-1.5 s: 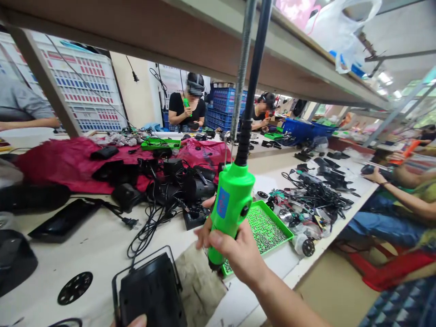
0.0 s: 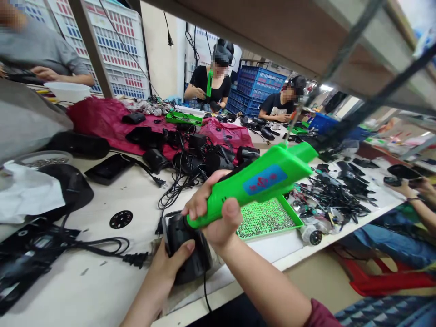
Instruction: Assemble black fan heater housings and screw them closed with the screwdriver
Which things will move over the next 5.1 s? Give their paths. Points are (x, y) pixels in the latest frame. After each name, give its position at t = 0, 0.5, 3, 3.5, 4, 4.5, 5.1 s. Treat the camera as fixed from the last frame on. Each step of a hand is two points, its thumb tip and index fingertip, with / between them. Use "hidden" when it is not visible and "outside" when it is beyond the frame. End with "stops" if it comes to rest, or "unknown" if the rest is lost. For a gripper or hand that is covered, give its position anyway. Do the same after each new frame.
green electric screwdriver: (251, 186) (346, 211) (317, 235) (244, 157) stops
black heater housing with bracket and cord: (185, 247) (181, 240) (184, 241) (191, 246) (186, 241) (168, 245) (174, 247)
black curved housing cover: (189, 249) (187, 237) (189, 238) (195, 243) (188, 237) (175, 240) (181, 243)
left hand: (191, 233)/(185, 225) (192, 230)/(183, 223) (191, 231)/(185, 224) (191, 229)/(181, 212) (183, 229)/(182, 216) (138, 231)/(172, 222) (145, 229)/(175, 223)
right hand: (229, 197)/(210, 184) (305, 224)/(253, 181) (301, 258)/(253, 205) (226, 233)/(220, 205) (185, 226)/(191, 197) (165, 270)/(186, 208) (170, 269)/(188, 212)

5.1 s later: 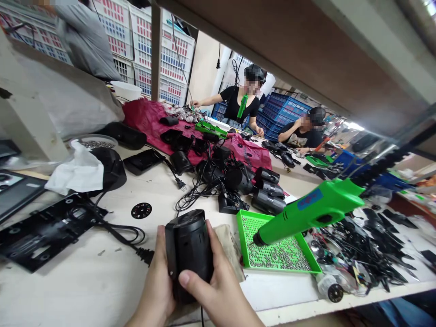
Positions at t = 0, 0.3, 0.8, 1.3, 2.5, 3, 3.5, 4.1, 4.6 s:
green electric screwdriver: (308, 213) (308, 213) (308, 213) (308, 213) (307, 217) (300, 217) (312, 226) (324, 233) (344, 279)
black heater housing with bracket and cord: (187, 254) (188, 256) (192, 257) (197, 251) (193, 267) (194, 270) (194, 273) (195, 267) (194, 257)
black curved housing cover: (194, 253) (195, 253) (199, 254) (201, 247) (197, 275) (197, 277) (197, 280) (198, 271) (198, 259)
left hand: (164, 227)/(191, 229) (166, 228)/(187, 226) (169, 225)/(188, 228) (205, 241)/(186, 220) (205, 247)/(191, 220) (205, 239)/(191, 219) (207, 240)/(189, 216) (194, 227)/(195, 220) unknown
right hand: (180, 277)/(206, 221) (183, 276)/(208, 223) (188, 276)/(208, 224) (214, 251)/(212, 226) (344, 247)/(269, 209) (360, 233)/(269, 199) (410, 257)/(288, 206) (407, 266)/(307, 207) (334, 310)/(277, 251)

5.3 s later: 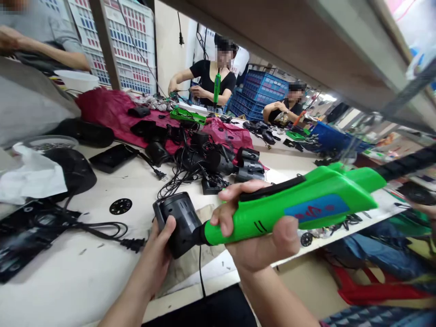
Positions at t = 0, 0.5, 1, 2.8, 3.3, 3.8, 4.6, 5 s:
green electric screwdriver: (290, 207) (223, 143) stops
black heater housing with bracket and cord: (176, 225) (177, 226) (169, 229) hidden (169, 235) stops
black curved housing cover: (181, 223) (184, 224) (182, 224) (195, 197) (200, 206) stops
left hand: (176, 212)/(176, 205) (146, 216)/(174, 209) (147, 216)/(175, 210) unknown
right hand: (294, 218)/(252, 193) (229, 219)/(237, 185) (161, 253)/(184, 197) (188, 210)/(203, 187) (215, 221)/(208, 208) (212, 224)/(202, 214) stops

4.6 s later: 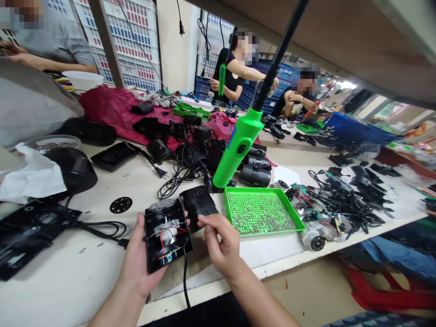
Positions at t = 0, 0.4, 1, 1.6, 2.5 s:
black heater housing with bracket and cord: (167, 234) (167, 236) (168, 239) (173, 242) (176, 256)
left hand: (149, 214)/(175, 209) (150, 214)/(177, 209) (151, 216)/(176, 209) (160, 217)/(180, 212) (160, 217)/(175, 212)

